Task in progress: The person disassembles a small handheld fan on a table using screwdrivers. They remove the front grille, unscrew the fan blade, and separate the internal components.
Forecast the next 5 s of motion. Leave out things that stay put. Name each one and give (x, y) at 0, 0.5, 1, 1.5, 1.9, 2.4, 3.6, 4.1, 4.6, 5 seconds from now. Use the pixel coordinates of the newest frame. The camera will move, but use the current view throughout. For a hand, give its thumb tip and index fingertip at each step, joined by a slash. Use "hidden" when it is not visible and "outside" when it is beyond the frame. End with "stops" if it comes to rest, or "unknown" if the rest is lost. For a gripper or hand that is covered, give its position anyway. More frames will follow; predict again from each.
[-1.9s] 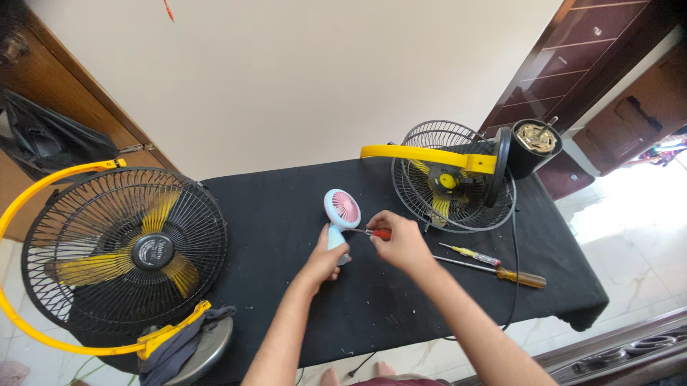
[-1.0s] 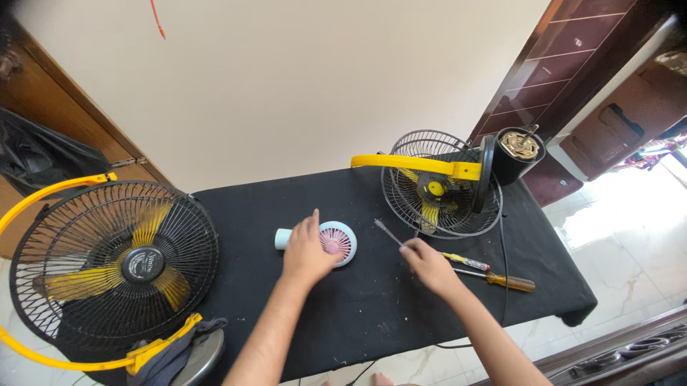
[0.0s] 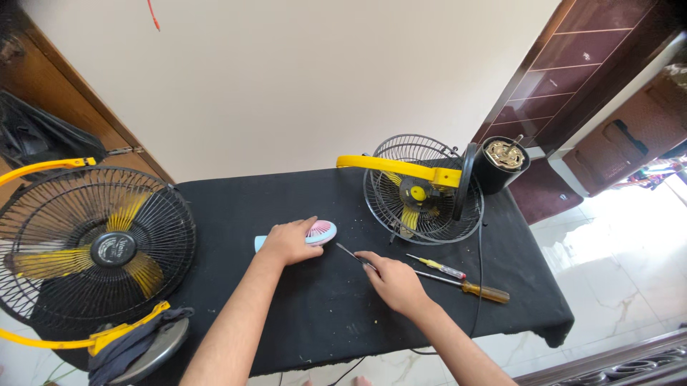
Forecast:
red-handled screwdriver: (366, 263) (355, 251) (350, 242) (348, 245) (348, 247) (354, 233) (350, 241) (344, 241) (345, 237) (360, 244)
left hand: (317, 252)/(313, 216) (319, 248)/(316, 216) (320, 249)/(318, 216) (320, 245)/(316, 214) (324, 235)/(315, 214) (325, 234)/(316, 215) (321, 239)/(315, 219) (323, 239)/(315, 219) (321, 239)/(314, 218) (326, 253)/(322, 228)
right hand: (365, 268)/(357, 254) (354, 257)/(348, 246) (346, 245)/(356, 248) (354, 256)/(345, 242) (353, 260)/(347, 243) (356, 240)/(350, 232) (350, 248)/(348, 239) (358, 263)/(349, 237) (350, 246)/(348, 242) (362, 251)/(362, 249)

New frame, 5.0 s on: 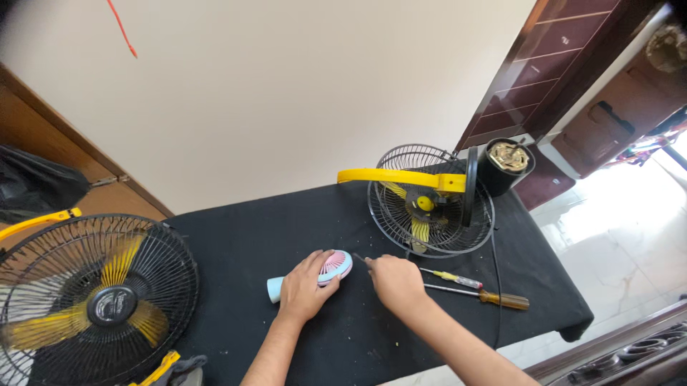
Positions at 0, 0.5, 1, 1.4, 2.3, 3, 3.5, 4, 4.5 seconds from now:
pink and blue handheld fan: (322, 272) (315, 273) (305, 278) (306, 276) (299, 274) (303, 271) (303, 271) (315, 278) (324, 281)
light blue grille ring: (333, 266) (324, 270) (316, 277) (316, 276) (303, 282) (301, 280) (301, 279) (307, 271) (278, 256)
red-handled screwdriver: (370, 263) (368, 283) (357, 301) (352, 288) (346, 300) (345, 301) (325, 278) (344, 255) (357, 275)
left hand: (336, 277)/(329, 250) (326, 288)/(321, 247) (336, 298)/(288, 266) (336, 293)/(290, 267) (309, 308)/(278, 265) (322, 299)/(275, 270) (321, 305)/(281, 266) (306, 283)/(290, 263) (269, 269)/(271, 257)
right hand: (373, 270)/(372, 268) (367, 289)/(362, 279) (362, 309)/(354, 292) (359, 293)/(350, 277) (343, 300)/(335, 284) (351, 297)/(339, 284) (336, 276)/(326, 264) (352, 256)/(348, 236) (353, 261)/(352, 244)

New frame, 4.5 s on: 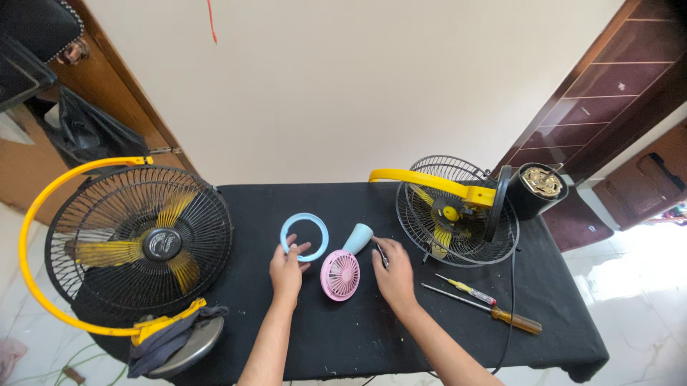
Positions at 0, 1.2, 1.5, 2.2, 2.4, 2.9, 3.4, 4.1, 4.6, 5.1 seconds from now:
pink and blue handheld fan: (343, 266) (339, 258) (338, 257) (333, 258) (336, 257) (334, 257) (334, 255) stops
light blue grille ring: (304, 237) (404, 257) stops
small yellow tester screwdriver: (467, 289) (467, 289) (460, 282) (371, 263) (372, 268) (373, 264) (376, 260) (372, 253) (378, 248) (381, 249)
left hand: (294, 246)/(297, 237) (345, 285)/(314, 243) (344, 291)/(312, 242) (338, 291)/(304, 244) (346, 290)/(310, 240) (346, 288)/(313, 242) (347, 287)/(311, 242) (355, 275)/(310, 244) stops
right hand: (374, 252)/(376, 237) (469, 293)/(478, 281) (463, 290)/(471, 289) (382, 257)/(382, 261) (381, 261)/(382, 264) (382, 257)/(382, 261) (384, 255)/(384, 258) (376, 249)/(381, 247) (389, 237)/(388, 242) (400, 237)/(395, 244)

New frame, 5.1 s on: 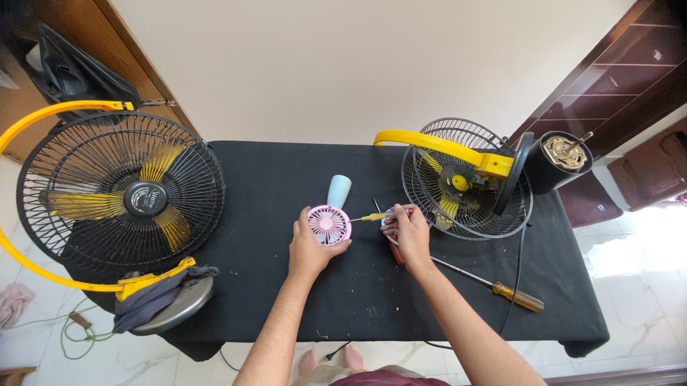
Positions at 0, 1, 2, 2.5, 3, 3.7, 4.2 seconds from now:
small yellow tester screwdriver: (379, 217) (370, 213) (353, 211) (357, 211) (355, 212) (352, 214) (347, 208)
right hand: (399, 205)/(394, 212) (375, 207)/(380, 207) (349, 205)/(355, 197) (360, 205)/(358, 199) (357, 209)/(356, 202) (350, 212)/(355, 203) (359, 215)/(343, 201)

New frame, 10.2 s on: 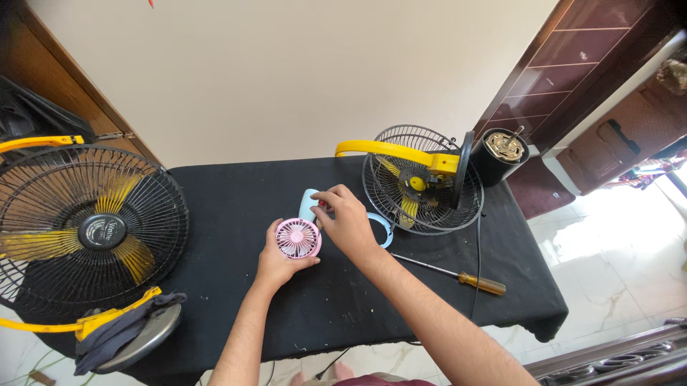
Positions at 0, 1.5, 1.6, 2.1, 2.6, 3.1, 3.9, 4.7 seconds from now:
small yellow tester screwdriver: (321, 216) (318, 210) (319, 210) (323, 213) (323, 213) (343, 207) hidden (328, 240)
right hand: (315, 210)/(315, 195) (316, 210)/(312, 188) (316, 209)/(314, 191) (320, 207)/(320, 193) (320, 212)/(323, 194) (339, 208)/(338, 191) (320, 234)/(319, 226) (335, 208)/(338, 207)

